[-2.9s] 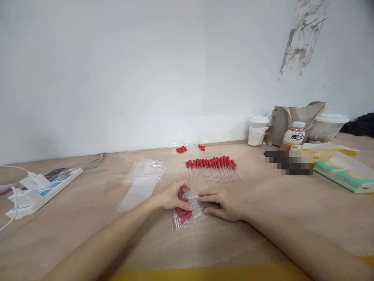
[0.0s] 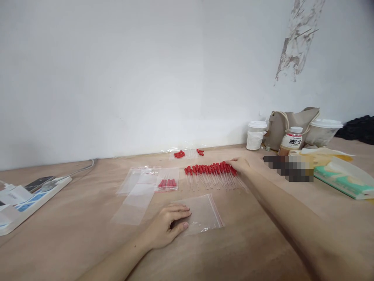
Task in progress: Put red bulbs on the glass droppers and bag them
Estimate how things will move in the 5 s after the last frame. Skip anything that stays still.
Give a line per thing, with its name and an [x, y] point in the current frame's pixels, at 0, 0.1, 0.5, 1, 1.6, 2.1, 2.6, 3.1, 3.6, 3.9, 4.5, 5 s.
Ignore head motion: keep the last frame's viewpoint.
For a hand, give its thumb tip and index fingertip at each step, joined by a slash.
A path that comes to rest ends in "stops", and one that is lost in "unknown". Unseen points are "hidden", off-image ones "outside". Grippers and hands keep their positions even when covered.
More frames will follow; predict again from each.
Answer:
clear zip bag: [196, 215] [196, 215] [196, 219] [196, 220] [194, 223] [195, 223] [203, 218] stops
glass dropper with red bulb: hidden hidden [229, 169] [224, 194] [208, 205] [200, 214] [205, 208] [201, 214] stops
glass dropper with red bulb: hidden hidden hidden hidden hidden hidden hidden hidden [237, 177] [237, 175] [233, 186] [211, 201]
left hand: [187, 225]/[195, 214] [188, 224]/[196, 213] [186, 224]/[193, 211] [186, 224]/[193, 210] [187, 224]/[192, 207] [189, 223]/[197, 208] [184, 222]/[190, 211] [185, 222]/[192, 213] [184, 222]/[191, 212] [184, 222]/[192, 212] [185, 222]/[192, 212] [186, 225]/[191, 208]
right hand: [226, 161]/[229, 165] [226, 159]/[229, 163] [233, 154]/[233, 160] [231, 176]/[233, 181] [217, 204]/[218, 202] [208, 208]/[212, 199] [215, 205]/[218, 196] [217, 200]/[219, 204] [231, 174]/[240, 171] [231, 172]/[239, 170] [232, 181]/[238, 173] [219, 202]/[219, 200]

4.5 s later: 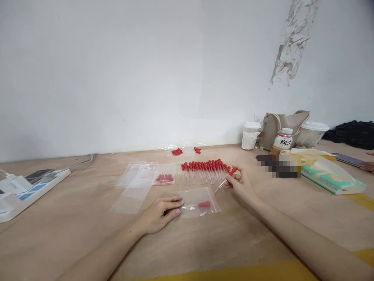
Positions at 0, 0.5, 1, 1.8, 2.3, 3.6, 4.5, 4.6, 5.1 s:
glass dropper with red bulb: [226, 180] [205, 194] [196, 203] stops
glass dropper with red bulb: hidden hidden [228, 175] [224, 180] [213, 191] [193, 197] stops
glass dropper with red bulb: hidden hidden hidden hidden [231, 174] hidden [223, 182] stops
right hand: [225, 176]/[232, 169] [212, 195]/[213, 193] [226, 179]/[227, 179] [223, 179]/[228, 167] [220, 181]/[224, 182] unknown

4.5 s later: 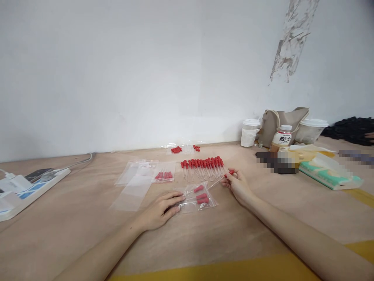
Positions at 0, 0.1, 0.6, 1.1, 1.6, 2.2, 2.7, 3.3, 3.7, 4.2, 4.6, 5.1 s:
glass dropper with red bulb: [222, 179] [223, 179] [225, 180] [206, 190] [196, 193] hidden hidden hidden hidden hidden hidden hidden
glass dropper with red bulb: hidden hidden hidden hidden hidden [223, 168] [222, 167] [223, 173] [219, 180] [220, 183] [208, 193] [194, 198]
right hand: [227, 172]/[230, 169] [227, 173]/[232, 170] [226, 173]/[231, 171] [213, 188]/[216, 186] [210, 196]/[207, 187] [220, 164]/[224, 166] [218, 164]/[222, 165] [220, 171]/[224, 162] [218, 175]/[227, 170] [220, 180]/[225, 174] [215, 193]/[216, 189] [210, 190]/[208, 183]

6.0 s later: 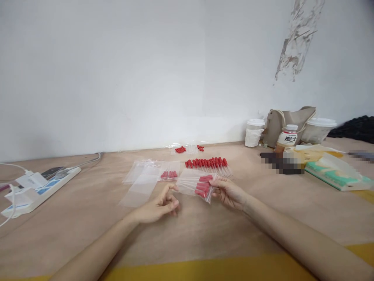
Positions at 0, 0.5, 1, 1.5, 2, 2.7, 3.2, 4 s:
clear zip bag: [195, 185] [177, 173] [172, 169] stops
clear zip bag: [139, 191] [139, 191] [139, 191] [140, 193] [160, 199] [197, 210] [196, 206] [202, 202]
glass dropper with red bulb: hidden hidden hidden hidden hidden hidden [224, 164] [229, 179]
left hand: [180, 200]/[182, 191] [179, 172]/[176, 167] [169, 167]/[165, 164] [139, 189]/[131, 186] unknown
right hand: [209, 183]/[204, 180] [205, 200]/[207, 200] [208, 195]/[211, 196] [207, 195]/[210, 195] [207, 195]/[210, 196] [220, 181]/[223, 184] [220, 164]/[222, 160] [227, 173]/[232, 167]

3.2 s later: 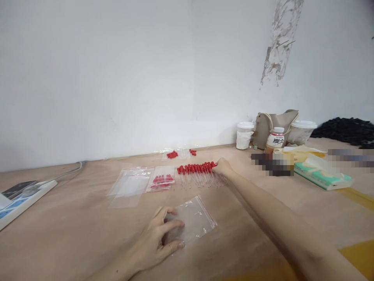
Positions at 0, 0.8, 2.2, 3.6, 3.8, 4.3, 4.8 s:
clear zip bag: [188, 222] [195, 217] [194, 216] hidden [199, 213] stops
glass dropper with red bulb: [217, 169] [223, 186] [196, 219] [197, 215] stops
glass dropper with red bulb: hidden hidden hidden [222, 168] [226, 170] [223, 186] [201, 210]
left hand: [181, 243]/[185, 224] [181, 229]/[188, 213] [182, 231]/[187, 205] unknown
right hand: [214, 169]/[215, 165] [221, 180]/[226, 173] [208, 215]/[205, 211] [218, 160]/[218, 161] [223, 167]/[223, 166] [223, 180]/[227, 172] [214, 204]/[212, 202]

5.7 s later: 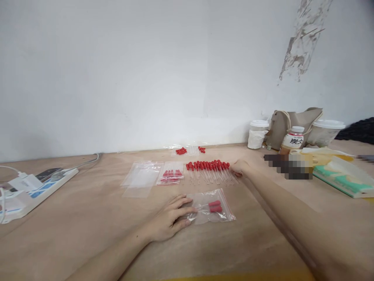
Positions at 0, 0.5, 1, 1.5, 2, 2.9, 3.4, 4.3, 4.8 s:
glass dropper with red bulb: [233, 171] [237, 170] [226, 191] [212, 201] [208, 204] [203, 203] stops
glass dropper with red bulb: hidden hidden hidden hidden hidden hidden [232, 172] [235, 178] [227, 190]
left hand: [190, 222]/[198, 212] [190, 222]/[198, 208] [190, 221]/[198, 207] [189, 220]/[198, 208] [189, 221]/[197, 203] [188, 220]/[196, 211] [186, 219]/[196, 209] [185, 219]/[199, 210] [186, 217]/[198, 214]

